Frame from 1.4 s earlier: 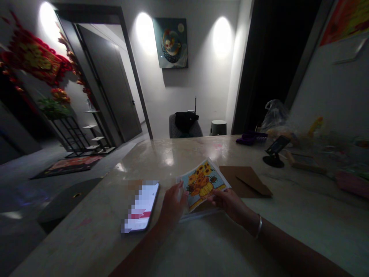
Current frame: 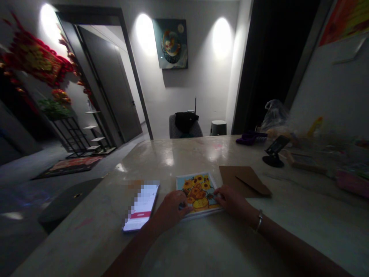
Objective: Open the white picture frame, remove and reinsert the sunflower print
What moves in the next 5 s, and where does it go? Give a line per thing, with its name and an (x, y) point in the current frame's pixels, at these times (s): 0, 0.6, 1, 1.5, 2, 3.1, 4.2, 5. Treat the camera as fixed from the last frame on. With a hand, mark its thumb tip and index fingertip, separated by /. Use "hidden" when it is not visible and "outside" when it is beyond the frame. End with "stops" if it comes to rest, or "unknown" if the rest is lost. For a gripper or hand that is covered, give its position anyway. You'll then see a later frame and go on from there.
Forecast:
sunflower print: (198, 193) (199, 196) (199, 197) (198, 196) (198, 197) (188, 198) hidden hidden
brown backing board with stand: (242, 182) (242, 182) (242, 182) (240, 182) (232, 183) (209, 194) (204, 195) (203, 193)
left hand: (191, 209)/(188, 209) (188, 202)/(191, 196) (185, 200)/(187, 192) (180, 197)/(178, 189) (184, 200)/(182, 192) (185, 198)/(186, 192) (184, 200)/(184, 189) (183, 199)/(183, 189)
right hand: (217, 198)/(214, 196) (216, 198)/(215, 199) (218, 195)/(216, 193) (240, 176)/(246, 172) (236, 179)/(239, 173) (217, 190)/(214, 188) (221, 183)/(218, 182) (221, 184)/(217, 179)

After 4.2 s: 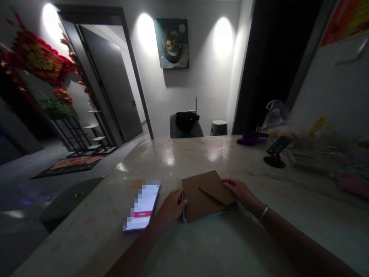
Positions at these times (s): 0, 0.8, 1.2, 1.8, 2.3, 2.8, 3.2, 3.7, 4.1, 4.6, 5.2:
left hand: (186, 200)/(185, 189) (184, 199)/(184, 189) (185, 200)/(185, 189) (189, 206)/(185, 191) (189, 207)/(185, 191) (189, 207)/(185, 191) (190, 209)/(187, 192) (189, 196)/(188, 188) (189, 195)/(187, 183) (186, 192)/(184, 183) (184, 194)/(185, 182)
right hand: (223, 184)/(220, 182) (222, 184)/(219, 179) (222, 185)/(217, 180) (223, 187)/(218, 184) (223, 189)/(218, 186) (222, 194)/(217, 186) (223, 200)/(215, 185) (222, 195)/(215, 183) (223, 193)/(214, 181) (221, 185)/(216, 181) (220, 187)/(218, 183)

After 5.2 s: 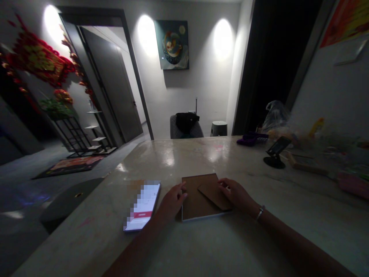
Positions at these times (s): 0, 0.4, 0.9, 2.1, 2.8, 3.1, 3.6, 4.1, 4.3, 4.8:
white picture frame: (204, 196) (204, 196) (204, 196) (205, 178) (209, 196) (205, 199) stops
brown backing board with stand: (204, 196) (204, 196) (204, 196) (207, 177) hidden hidden hidden hidden hidden hidden
left hand: (185, 194)/(186, 182) (182, 193)/(180, 173) (181, 195)/(185, 175) (182, 187)/(181, 179) (190, 200)/(189, 186) (186, 202)/(187, 190) (188, 199)/(189, 191) (179, 184)/(188, 199) stops
right hand: (220, 187)/(218, 184) (223, 186)/(220, 168) (223, 190)/(219, 172) (219, 184)/(216, 176) (215, 209)/(212, 207) (222, 194)/(221, 200) (225, 189)/(229, 195) (225, 181)/(225, 196) (223, 180)/(223, 195) (214, 195)/(218, 202)

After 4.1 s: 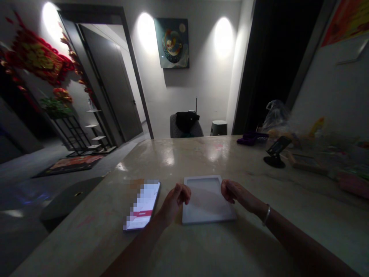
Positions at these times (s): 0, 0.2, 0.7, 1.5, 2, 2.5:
white picture frame: (206, 199) (206, 199) (205, 200) (205, 184) (207, 171) (219, 171)
brown backing board with stand: hidden hidden hidden hidden (196, 182) (216, 171)
left hand: (179, 184)/(188, 199) (181, 184)/(187, 201) (181, 184)/(188, 199) (174, 182)/(180, 185) (176, 182)/(180, 183) (184, 185)/(189, 186)
right hand: (225, 181)/(226, 196) (224, 180)/(224, 195) (215, 194)/(219, 201) (213, 204)/(213, 201) (216, 190)/(218, 190) (216, 189)/(215, 185)

